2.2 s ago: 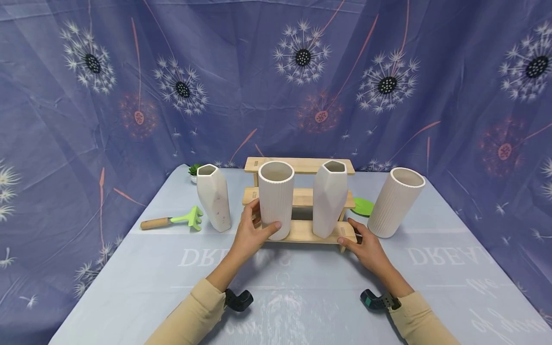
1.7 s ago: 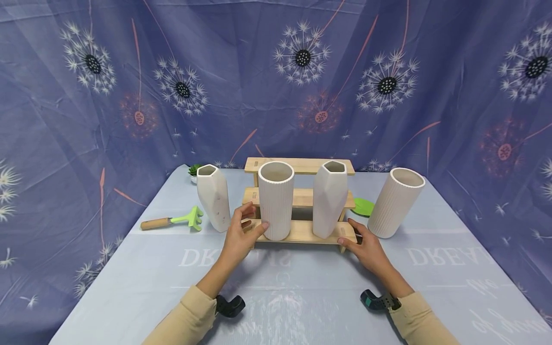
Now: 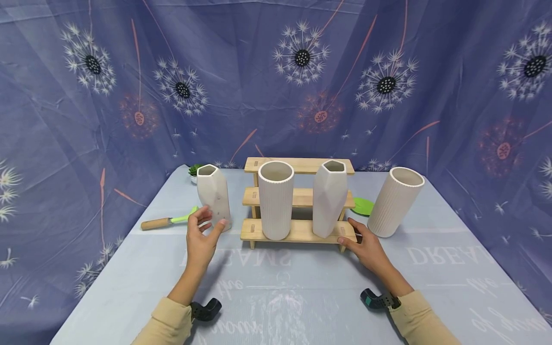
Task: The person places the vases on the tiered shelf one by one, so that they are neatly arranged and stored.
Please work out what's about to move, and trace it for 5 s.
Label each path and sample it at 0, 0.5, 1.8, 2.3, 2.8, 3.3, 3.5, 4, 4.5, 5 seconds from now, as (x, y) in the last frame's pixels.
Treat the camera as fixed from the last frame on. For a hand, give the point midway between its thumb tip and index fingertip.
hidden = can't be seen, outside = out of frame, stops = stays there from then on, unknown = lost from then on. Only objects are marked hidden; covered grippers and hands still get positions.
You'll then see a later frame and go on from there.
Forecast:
white faceted vase: (214, 197) (214, 197) (214, 197) (214, 198) (213, 197) (213, 198) (212, 198) (207, 194) (204, 189) (203, 178)
left hand: (213, 215) (205, 212) (211, 204) (214, 204) (216, 203) (216, 203) (215, 203) (210, 200) (208, 194) (208, 185)

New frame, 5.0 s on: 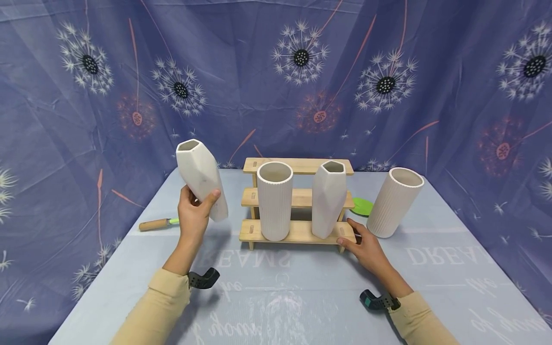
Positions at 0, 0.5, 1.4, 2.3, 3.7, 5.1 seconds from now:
white faceted vase: (202, 179) (205, 166) (218, 146) (240, 130) (259, 122) (270, 125)
left hand: (206, 186) (209, 173) (224, 153) (245, 137) (263, 130) (271, 133)

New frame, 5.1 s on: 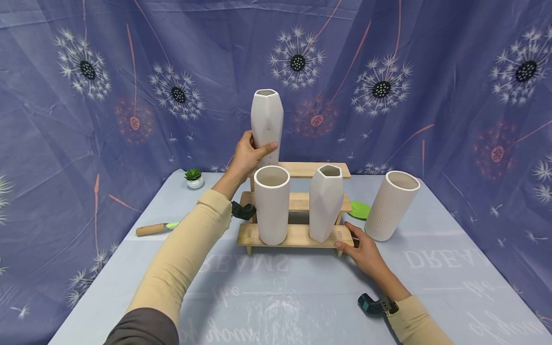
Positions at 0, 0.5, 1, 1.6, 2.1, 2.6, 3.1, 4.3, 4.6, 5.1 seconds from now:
left hand: (268, 137) (268, 137) (266, 137) (262, 141) (254, 146) (244, 158) (236, 171) (233, 217) (234, 223) (238, 228)

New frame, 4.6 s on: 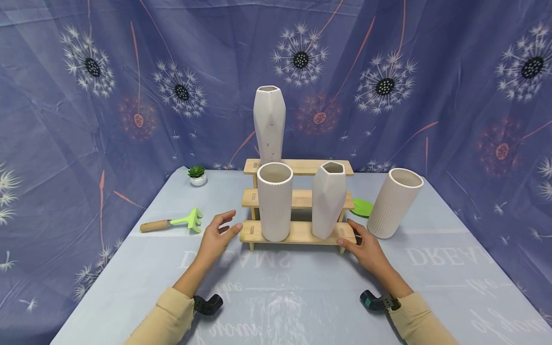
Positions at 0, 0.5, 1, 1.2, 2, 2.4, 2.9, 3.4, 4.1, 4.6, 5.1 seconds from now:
left hand: (237, 220) (241, 225) (243, 226) (245, 227) stops
right hand: (346, 231) (346, 231) (345, 231) (346, 231) (346, 230) (351, 230) (366, 231) (380, 230) (394, 230) (399, 227) (399, 220)

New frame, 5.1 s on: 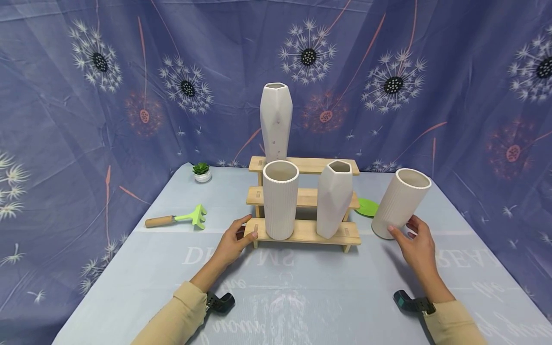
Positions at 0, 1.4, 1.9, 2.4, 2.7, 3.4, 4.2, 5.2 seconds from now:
white ribbed cylindrical vase: (400, 203) (400, 203) (400, 203) (402, 198) (404, 191) (405, 175) (398, 157) (384, 141)
right hand: (405, 221) (400, 213) (400, 213) (402, 209) (402, 202) (402, 185) (394, 167) (381, 152)

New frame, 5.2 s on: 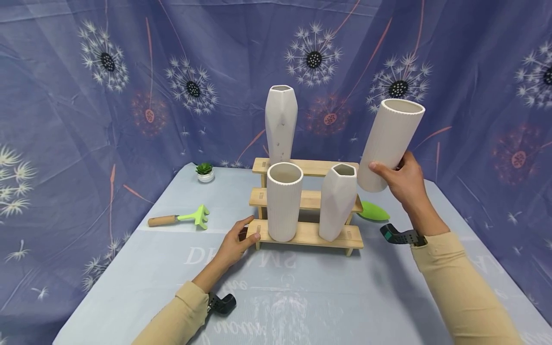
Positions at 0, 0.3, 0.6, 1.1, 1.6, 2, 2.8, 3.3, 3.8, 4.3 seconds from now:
white ribbed cylindrical vase: (389, 145) (385, 140) (380, 137) (369, 133) (360, 131) (354, 130) (345, 131) (342, 131) (341, 131) hidden
right hand: (386, 155) (380, 151) (374, 148) (364, 143) (356, 140) (348, 138) (341, 141) stops

